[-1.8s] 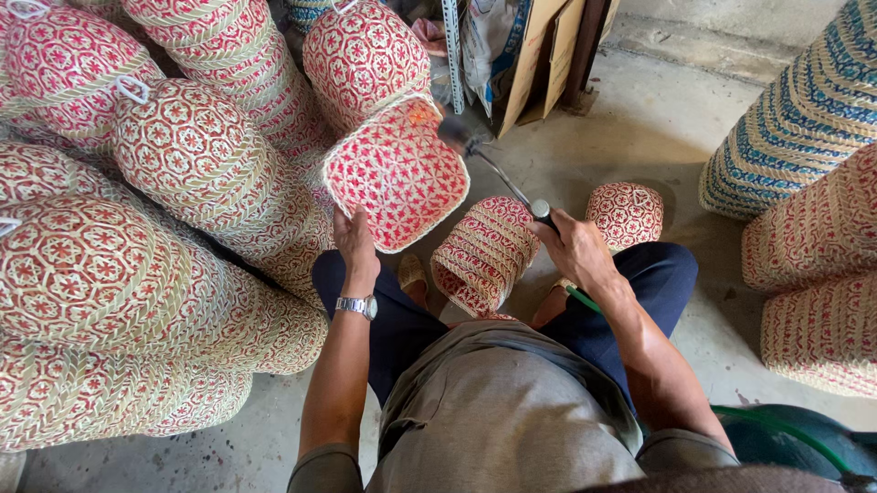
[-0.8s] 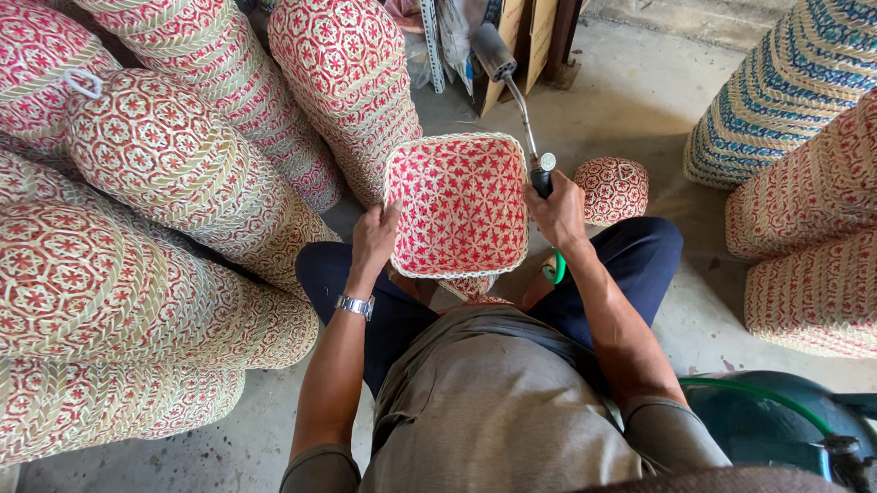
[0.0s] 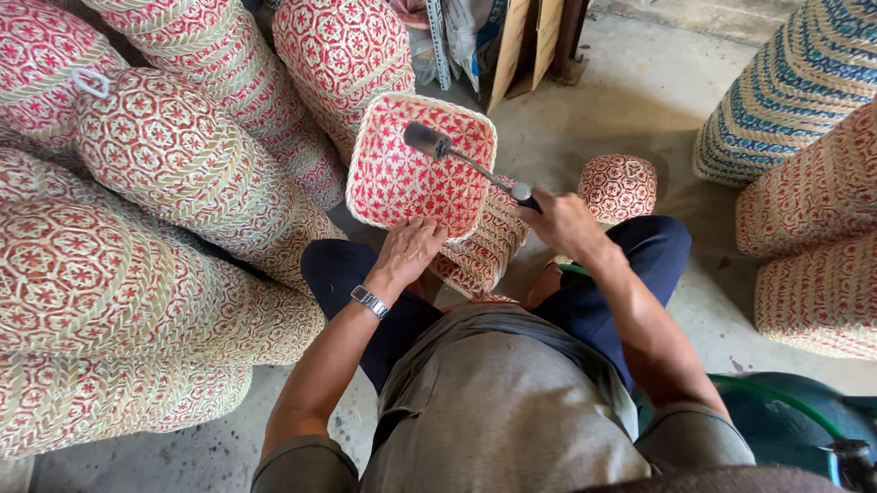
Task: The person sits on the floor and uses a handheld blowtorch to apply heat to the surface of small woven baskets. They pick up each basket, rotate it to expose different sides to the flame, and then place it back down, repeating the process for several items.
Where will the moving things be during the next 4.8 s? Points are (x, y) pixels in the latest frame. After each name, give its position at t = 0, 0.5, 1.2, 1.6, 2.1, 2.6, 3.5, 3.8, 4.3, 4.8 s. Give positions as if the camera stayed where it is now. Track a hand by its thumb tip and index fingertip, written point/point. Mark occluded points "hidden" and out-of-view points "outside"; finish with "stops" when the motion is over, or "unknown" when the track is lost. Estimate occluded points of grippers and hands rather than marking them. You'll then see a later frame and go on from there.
gas blowtorch: (480, 170) (518, 156) (470, 202) (564, 90) (563, 104) (559, 96) (550, 103) stops
red-patterned woven basket: (421, 167) (349, 156) (319, 145) (296, 83) outside outside outside outside outside outside
left hand: (429, 239)/(435, 232) (375, 207)/(379, 192) (264, 189)/(276, 173) (245, 154)/(256, 131) (225, 13)/outside (229, 3)/(246, 2) outside outside outside outside
right hand: (518, 211)/(533, 203) (541, 201)/(568, 203) (525, 233)/(535, 228) (574, 152)/(583, 175) (575, 162)/(583, 188) (569, 148)/(578, 173) (559, 153)/(567, 176) (559, 155)/(564, 175) (559, 153)/(563, 175) (559, 145)/(564, 165)

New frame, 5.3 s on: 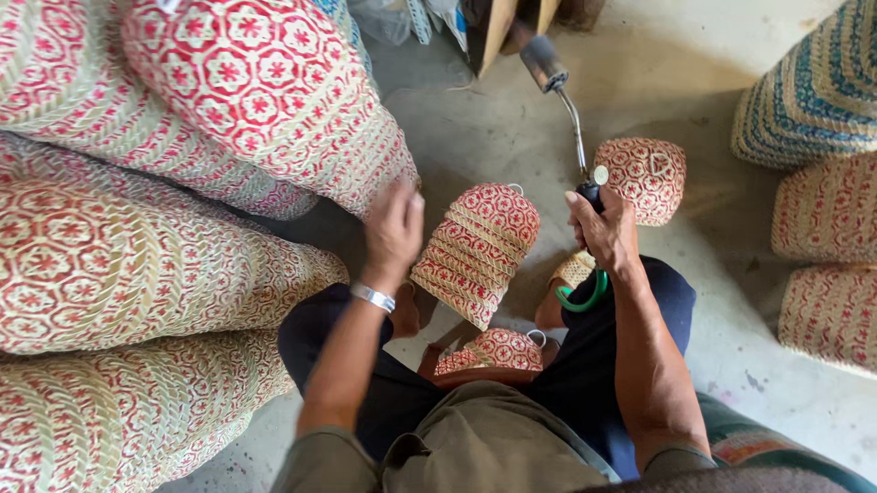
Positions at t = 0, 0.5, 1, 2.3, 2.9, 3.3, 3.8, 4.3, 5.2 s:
gas blowtorch: (574, 126) (573, 135) (585, 140) (579, 142) (618, 146) (554, 139) (545, 143) (536, 141) (607, 136)
red-patterned woven basket: hidden hidden hidden hidden hidden hidden hidden (476, 224) (485, 246)
red-patterned woven basket: (500, 211) (501, 208) (547, 201) (561, 192) stops
red-patterned woven basket: hidden hidden hidden (557, 214) (433, 355) stops
red-patterned woven basket: (454, 292) (451, 286) (455, 272) (475, 283) (455, 291) (477, 293) (474, 308) (452, 293) (449, 310)
left hand: (417, 202)/(407, 182) (447, 269)/(448, 267) (476, 252)/(468, 272) (488, 256)/(475, 277) (464, 261)/(463, 270) (498, 253)/(484, 281) (489, 268)/(485, 285) (474, 245)/(473, 259) (467, 258)/(458, 276)
right hand: (571, 196)/(578, 212) (566, 204)/(577, 215) (561, 208)/(594, 198) (535, 229)/(593, 213) (581, 207)/(622, 219) (518, 222)/(569, 217) (540, 209)/(541, 186) (516, 225)/(560, 219) (566, 195)/(596, 204)

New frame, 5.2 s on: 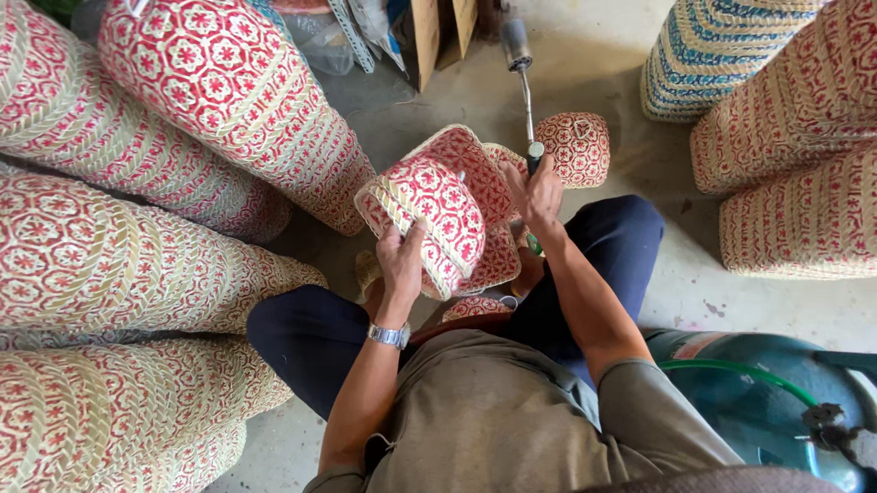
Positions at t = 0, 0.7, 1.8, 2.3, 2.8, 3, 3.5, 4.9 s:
gas blowtorch: (528, 103) (453, 124) (450, 154) (428, 171) (428, 208) (405, 210) (419, 201) (386, 195)
red-patterned woven basket: (436, 205) (392, 191) (253, 207) (230, 217) (196, 179) (199, 167) (198, 165) (250, 183)
red-patterned woven basket: (400, 236) (417, 242) (442, 307) stops
left hand: (422, 218)/(418, 238) (436, 206)/(436, 232) (180, 231)/(211, 234) (105, 249)/(137, 213) (103, 262)/(117, 203) (125, 249)/(139, 199) (114, 244)/(133, 199) (205, 207)/(231, 219)
right hand: (505, 161)/(534, 165) (459, 199)/(495, 190) (488, 207)/(491, 195) (486, 222)/(516, 218) (484, 245)/(508, 232) (473, 257)/(481, 234) (472, 245)/(494, 231) (455, 239)/(467, 214)

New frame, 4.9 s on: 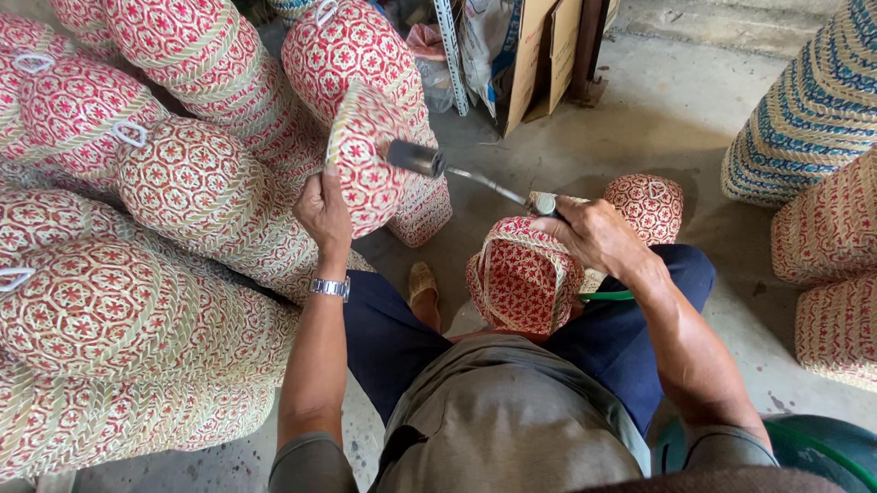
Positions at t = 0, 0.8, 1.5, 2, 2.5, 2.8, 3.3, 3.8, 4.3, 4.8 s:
gas blowtorch: (482, 181) (513, 184) (534, 147) (482, 198) (485, 170) (488, 164) (437, 128) (518, 103) (499, 128) (444, 196)
red-patterned woven basket: (367, 160) (347, 153) (359, 182) (322, 146) (314, 154) (303, 145) (380, 149) (421, 170) (463, 236) (428, 187)
left hand: (330, 170)/(343, 187) (272, 170)/(283, 151) (278, 188)/(292, 179) (292, 170)/(300, 150) (361, 199)/(359, 184) (366, 208)/(368, 193) (418, 227)/(421, 209) (481, 232)/(479, 219) (406, 206)/(381, 196) (381, 228)/(386, 220)
right hand: (535, 226)/(547, 211) (558, 225)/(580, 228) (581, 186)/(604, 200) (536, 235)/(543, 223) (533, 215)/(544, 204) (537, 211)/(570, 210) (488, 180)/(509, 172) (514, 184)/(532, 177) (529, 191)/(547, 183) (497, 232)/(511, 230)

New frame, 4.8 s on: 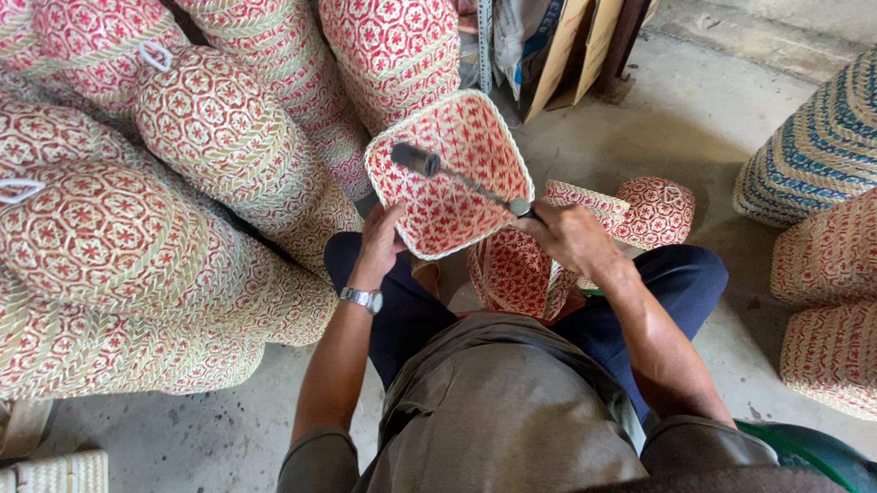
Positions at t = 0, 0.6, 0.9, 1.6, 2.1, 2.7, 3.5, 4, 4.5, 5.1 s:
gas blowtorch: (469, 182) (441, 184) (508, 152) (460, 208) (463, 210) (467, 201) (505, 177) (533, 195) (494, 165) (575, 142)
red-patterned woven basket: (449, 173) (432, 168) (415, 163) (415, 134) (389, 129) (382, 129) (385, 143) (389, 137) (428, 168) (501, 226)
left hand: (398, 207)/(403, 200) (400, 210)/(390, 192) (390, 211)/(379, 190) (384, 195)/(375, 177) (368, 194)/(352, 180) (368, 199)/(342, 188) (362, 196)/(345, 184) (358, 184)/(343, 169) (384, 194)/(382, 180) (440, 220)/(444, 224)
right hand: (518, 224)/(531, 225) (491, 229)/(503, 220) (542, 202)/(558, 197) (503, 243)/(515, 234) (502, 243)/(519, 237) (499, 232)/(514, 225) (538, 223)/(554, 218) (564, 240)/(578, 239) (529, 216)/(545, 209) (561, 214)/(589, 225)

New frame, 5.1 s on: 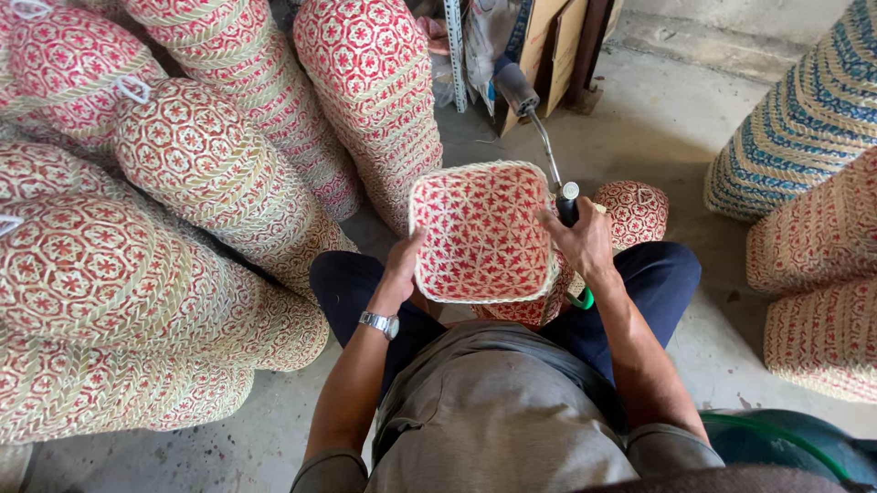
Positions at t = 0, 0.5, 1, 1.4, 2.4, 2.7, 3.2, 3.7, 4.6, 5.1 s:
gas blowtorch: (547, 145) (551, 140) (590, 114) (567, 123) (543, 127) (544, 127) (547, 121) (579, 122) (545, 152) (556, 153)
red-patterned woven basket: (484, 231) (493, 223) (392, 72) outside (355, 11) (350, 7) (364, 33) (339, 59) stops
red-patterned woven basket: (528, 310) (528, 310) (528, 310) (528, 310) (528, 310) (528, 310) (528, 310) (522, 228) (525, 223) (510, 225)
left hand: (423, 228)/(428, 232) (491, 286)/(490, 265) (356, 116)/(357, 98) (270, 3)/outside outside outside outside (494, 230)/(471, 217) (545, 231)/(538, 239) (483, 237)/(481, 240)
right hand: (539, 216)/(567, 225) (556, 207)/(570, 215) (578, 179)/(588, 192) (566, 181)/(577, 194) (551, 182)/(563, 194) (551, 182)/(561, 194) (553, 173)/(563, 185) (575, 170)/(579, 185) (544, 203)/(567, 197) (552, 202)/(573, 206)

